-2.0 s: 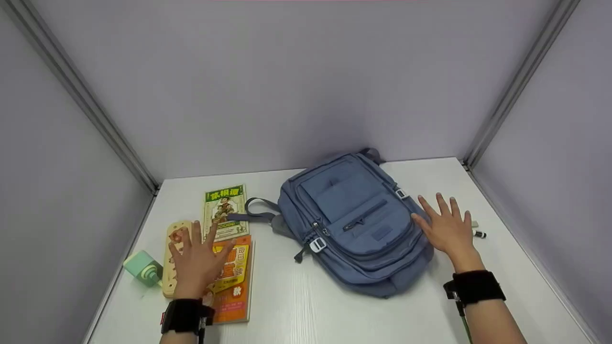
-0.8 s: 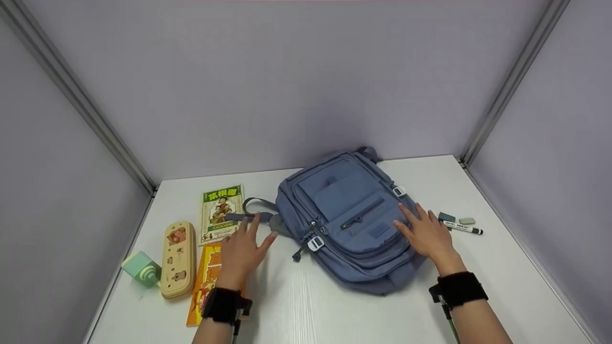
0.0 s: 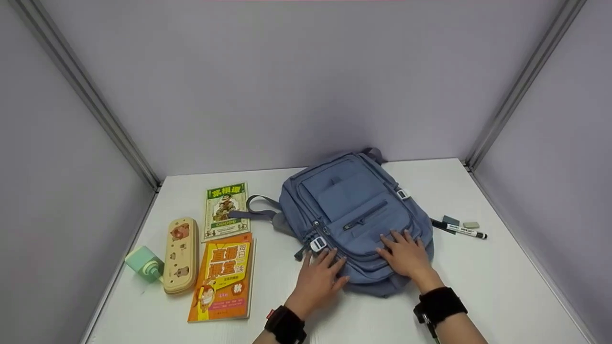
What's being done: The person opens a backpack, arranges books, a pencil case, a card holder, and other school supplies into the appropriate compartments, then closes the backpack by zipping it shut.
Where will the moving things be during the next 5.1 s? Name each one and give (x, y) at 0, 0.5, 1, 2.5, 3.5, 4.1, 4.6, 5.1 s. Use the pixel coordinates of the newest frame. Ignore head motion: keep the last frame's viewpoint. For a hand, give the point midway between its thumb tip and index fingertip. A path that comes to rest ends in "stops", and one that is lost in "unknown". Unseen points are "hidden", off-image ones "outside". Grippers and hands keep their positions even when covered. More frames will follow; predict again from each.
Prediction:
blue backpack: (357, 223) (345, 224) (333, 223) (325, 221) stops
left hand: (344, 267) (323, 263) (299, 255) (258, 221) (264, 230) (262, 243) (262, 262) (262, 269)
right hand: (379, 244) (361, 250) (351, 257) (348, 251) (346, 248) unknown

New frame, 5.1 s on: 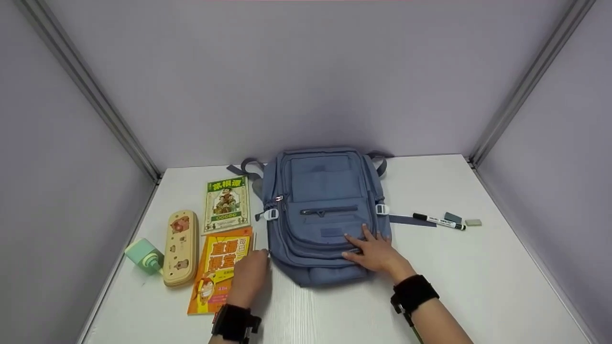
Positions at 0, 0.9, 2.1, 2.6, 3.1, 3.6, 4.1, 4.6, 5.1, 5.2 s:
left hand: (262, 263) (285, 276) (314, 276) (318, 284) (309, 254) (306, 256) (305, 254) (305, 255) (324, 258) (324, 257)
right hand: (344, 246) (340, 243) (332, 258) (312, 278) (314, 281) (317, 277) (334, 273) (358, 271) stops

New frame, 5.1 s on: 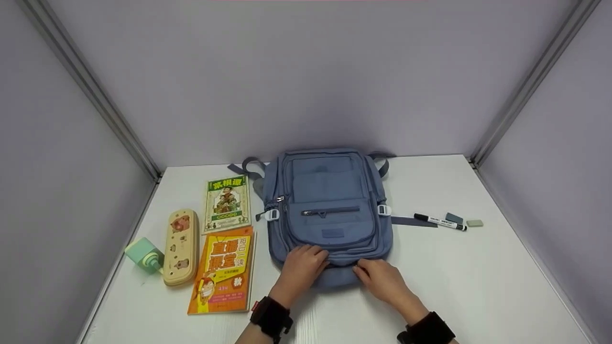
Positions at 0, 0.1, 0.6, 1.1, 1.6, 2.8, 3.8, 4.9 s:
blue backpack: (328, 218) (328, 218) (329, 219) (329, 219) (327, 222) (326, 225) (325, 226) (329, 231)
left hand: (324, 258) (325, 258) (323, 254) (322, 252) (319, 251) (318, 251) (317, 231) (297, 220)
right hand: (357, 274) (360, 273) (377, 268) (397, 256) (399, 245) (392, 215) (348, 231) (370, 208)

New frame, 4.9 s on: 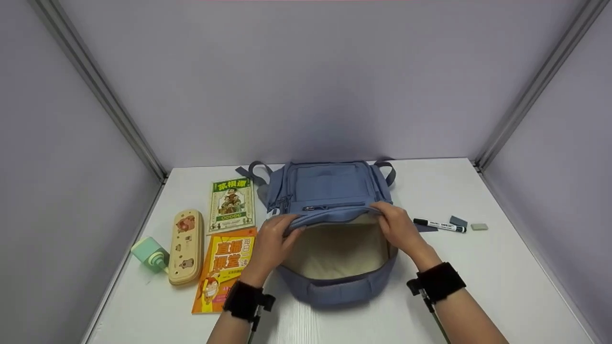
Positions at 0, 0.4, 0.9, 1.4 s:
left hand: (300, 221) (293, 210) (291, 193) (288, 200)
right hand: (373, 210) (366, 193) (366, 200) (369, 199)

